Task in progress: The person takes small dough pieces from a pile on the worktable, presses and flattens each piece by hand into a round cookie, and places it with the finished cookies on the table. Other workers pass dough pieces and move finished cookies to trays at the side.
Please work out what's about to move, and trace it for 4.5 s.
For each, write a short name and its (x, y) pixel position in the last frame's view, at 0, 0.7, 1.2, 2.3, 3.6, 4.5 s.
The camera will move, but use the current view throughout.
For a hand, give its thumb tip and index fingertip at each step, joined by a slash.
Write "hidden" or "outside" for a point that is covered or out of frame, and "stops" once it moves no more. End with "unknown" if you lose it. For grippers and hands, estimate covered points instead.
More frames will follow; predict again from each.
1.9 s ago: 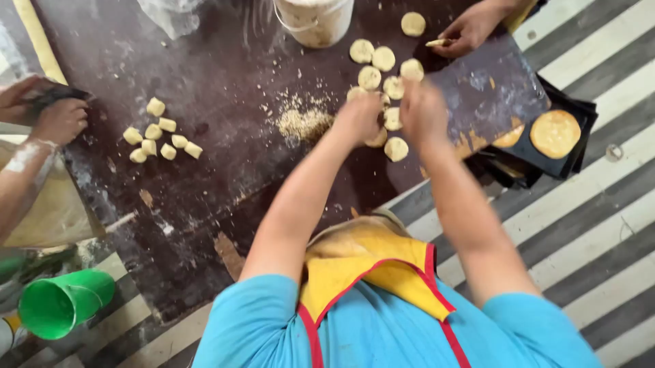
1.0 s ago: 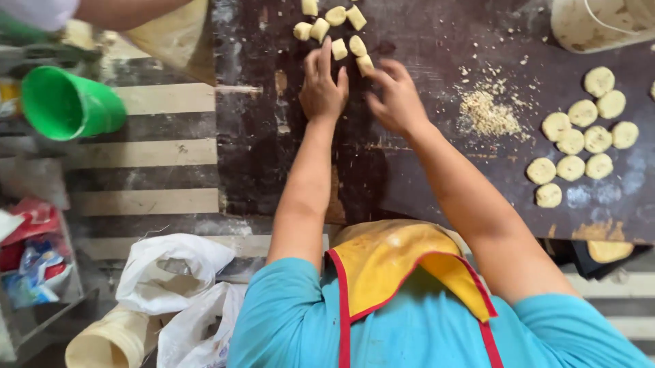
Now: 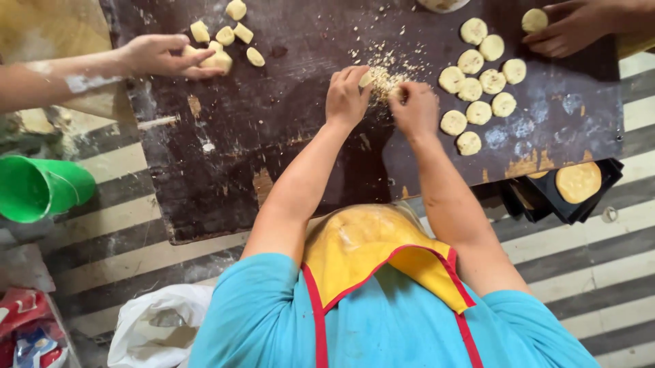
small dough piece: (365, 79) hidden hidden (362, 142) (484, 61) (484, 61)
small dough piece: (396, 93) (374, 163) hidden (419, 228) hidden hidden
small dough piece: hidden hidden hidden (222, 96) (222, 96) (289, 127)
small dough piece: hidden hidden hidden (240, 105) (240, 105) (392, 151)
left hand: (370, 86)/(367, 67) (330, 124)/(313, 112) (345, 121)/(321, 91) (352, 134)/(355, 121) (239, 147)/(223, 134) (305, 129)/(292, 110)
right hand: (392, 96)/(403, 88) (363, 169)/(370, 143) (357, 143)/(372, 115) (437, 198)/(416, 217) (344, 181)/(338, 176) (384, 157)/(395, 143)

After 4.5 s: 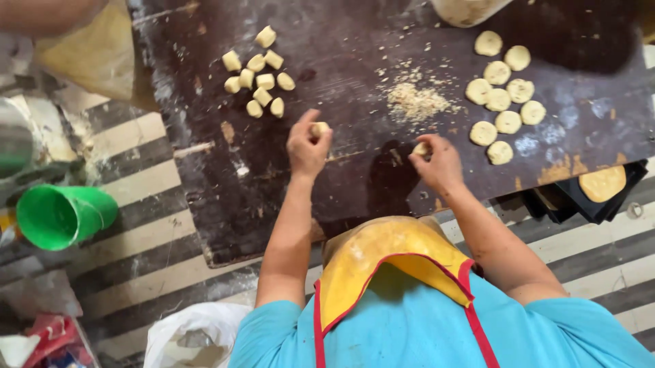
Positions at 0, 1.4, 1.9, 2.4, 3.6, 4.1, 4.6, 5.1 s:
small dough piece: (319, 130) hidden (345, 156) (446, 92) (537, 68) stops
small dough piece: (422, 149) hidden (409, 164) (410, 179) (556, 78) hidden hidden hidden
small dough piece: (255, 108) (255, 108) (255, 108) (255, 108) (255, 108) (232, 111) (333, 139) (390, 106)
small dough piece: (277, 107) (277, 107) (277, 107) (277, 107) (277, 107) (270, 100) (418, 139) (413, 122)
left hand: (329, 131)/(315, 113) (358, 128)/(331, 100) (345, 161)/(339, 148) (437, 99)/(443, 76) (258, 145)/(250, 138) (257, 107)/(237, 93) (346, 139)/(338, 125) (393, 108)/(391, 93)
right hand: (408, 157)/(418, 142) (378, 142)/(401, 113) (410, 169)/(416, 150) (398, 177)/(405, 171) (362, 194)/(355, 189) (273, 124)/(260, 107) (407, 141)/(423, 129) (407, 126)/(414, 115)

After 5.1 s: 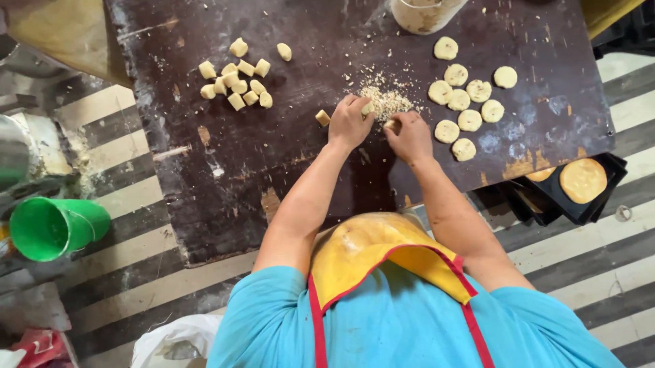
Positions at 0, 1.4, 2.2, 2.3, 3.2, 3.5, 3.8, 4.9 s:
small dough piece: (366, 107) (316, 171) hidden hidden (322, 165) (335, 144) (368, 123) (502, 36)
small dough piece: (391, 125) (374, 127) hidden hidden (383, 175) (383, 178) outside (504, 69)
left hand: (372, 113)/(370, 99) (322, 173)/(317, 162) (326, 138)/(285, 124) (327, 138)/(285, 124) (321, 164)/(317, 159) (334, 141)/(331, 126) outside (280, 131)/(275, 122)
right hand: (387, 129)/(392, 119) (371, 131)/(372, 121) (365, 147)/(380, 120) (364, 149)/(380, 122) (386, 175)/(392, 165) (396, 174)/(391, 161) outside (330, 134)/(319, 120)

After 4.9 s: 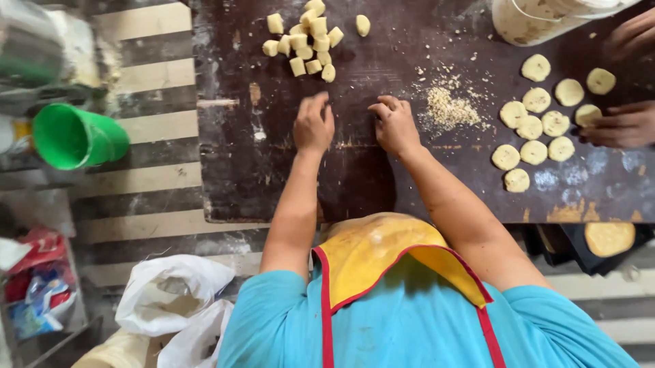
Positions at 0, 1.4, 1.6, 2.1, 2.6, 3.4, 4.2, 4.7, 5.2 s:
small dough piece: hidden (462, 121) (450, 153) (418, 180) (415, 181) (411, 182) outside (579, 126) (579, 126)
small dough piece: (329, 73) (410, 132) (371, 158) hidden hidden (363, 175) (551, 100) stops
left hand: (328, 106)/(326, 95) (411, 132)/(408, 116) (374, 159)/(370, 148) (380, 148)/(363, 119) (378, 149)/(365, 116) (362, 177)/(365, 169) (528, 161)/(532, 143) (338, 180)/(317, 163) (282, 130)/(254, 122)
right hand: (378, 124)/(371, 107) (458, 122)/(466, 115) (446, 153)/(454, 145) (417, 153)/(437, 139) (409, 153)/(440, 131) (418, 182)/(422, 176) (653, 144)/outside (424, 220)/(417, 212) (360, 187)/(358, 176)

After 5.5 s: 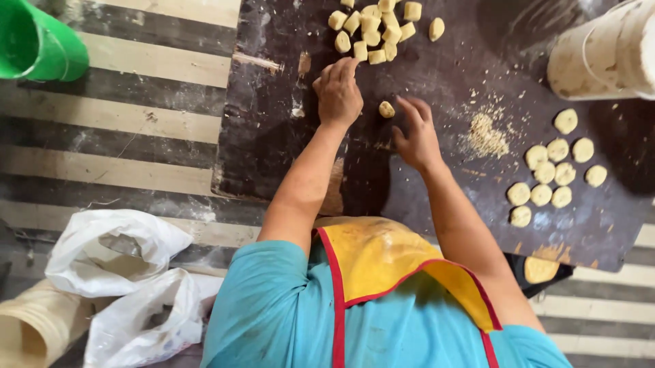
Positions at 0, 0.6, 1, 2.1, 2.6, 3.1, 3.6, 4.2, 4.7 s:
small dough piece: (357, 63) (362, 76) (352, 128) (394, 114) (435, 106) (481, 121) (435, 139) (380, 173) (381, 178)
small dough piece: (387, 109) (427, 166) (429, 168) (428, 211) (435, 219) (432, 226) (474, 158) (436, 204) (434, 213)
left hand: (353, 80)/(356, 57) (368, 82)/(362, 65) (360, 138)/(359, 121) (407, 120)/(408, 109) (439, 112)/(446, 102) (484, 126)/(490, 121) (437, 148)/(444, 137) (382, 182)/(383, 172) (417, 164)/(413, 125)
right hand: (396, 131)/(398, 100) (425, 170)/(430, 154) (426, 176)/(435, 163) (433, 223)/(438, 211) (439, 227)/(446, 217) (431, 239)/(440, 222) (474, 165)/(482, 158) (439, 211)/(443, 203) (436, 189)/(461, 172)

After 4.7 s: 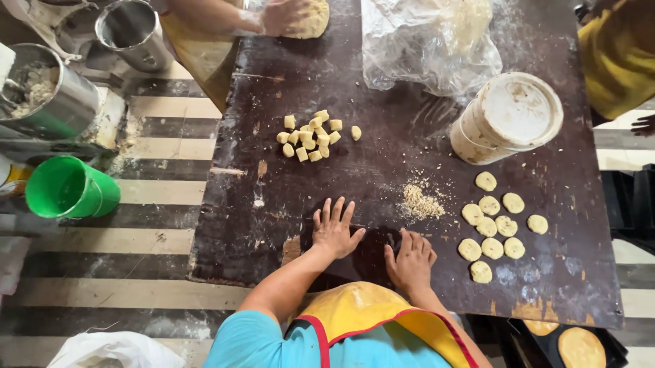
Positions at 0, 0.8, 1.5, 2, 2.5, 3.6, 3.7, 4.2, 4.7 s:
small dough piece: (337, 250) (339, 257) (384, 223) (534, 239) stops
small dough piece: (399, 274) (401, 290) (382, 292) (641, 318) (577, 254) (577, 254) hidden hidden hidden
small dough piece: hidden hidden hidden hidden hidden (321, 225) (329, 234) (339, 243) (350, 251)
small dough piece: hidden hidden hidden hidden hidden (351, 210) (367, 236) (385, 257) (404, 279)
left hand: (362, 231)/(350, 202) (343, 238)/(344, 226) (388, 221)/(387, 212) (479, 283)/(482, 284) (349, 245)/(350, 237) (325, 230)/(321, 216) (334, 238)/(332, 224) (406, 217)/(415, 216) (353, 256)/(358, 242)
right hand: (387, 249)/(403, 230) (429, 257)/(426, 253) (388, 290)/(388, 283) (630, 318)/(646, 311) (415, 299)/(412, 289) (343, 212)/(349, 200) (359, 238)/(359, 229) (415, 218)/(413, 214) (398, 281)/(401, 267)

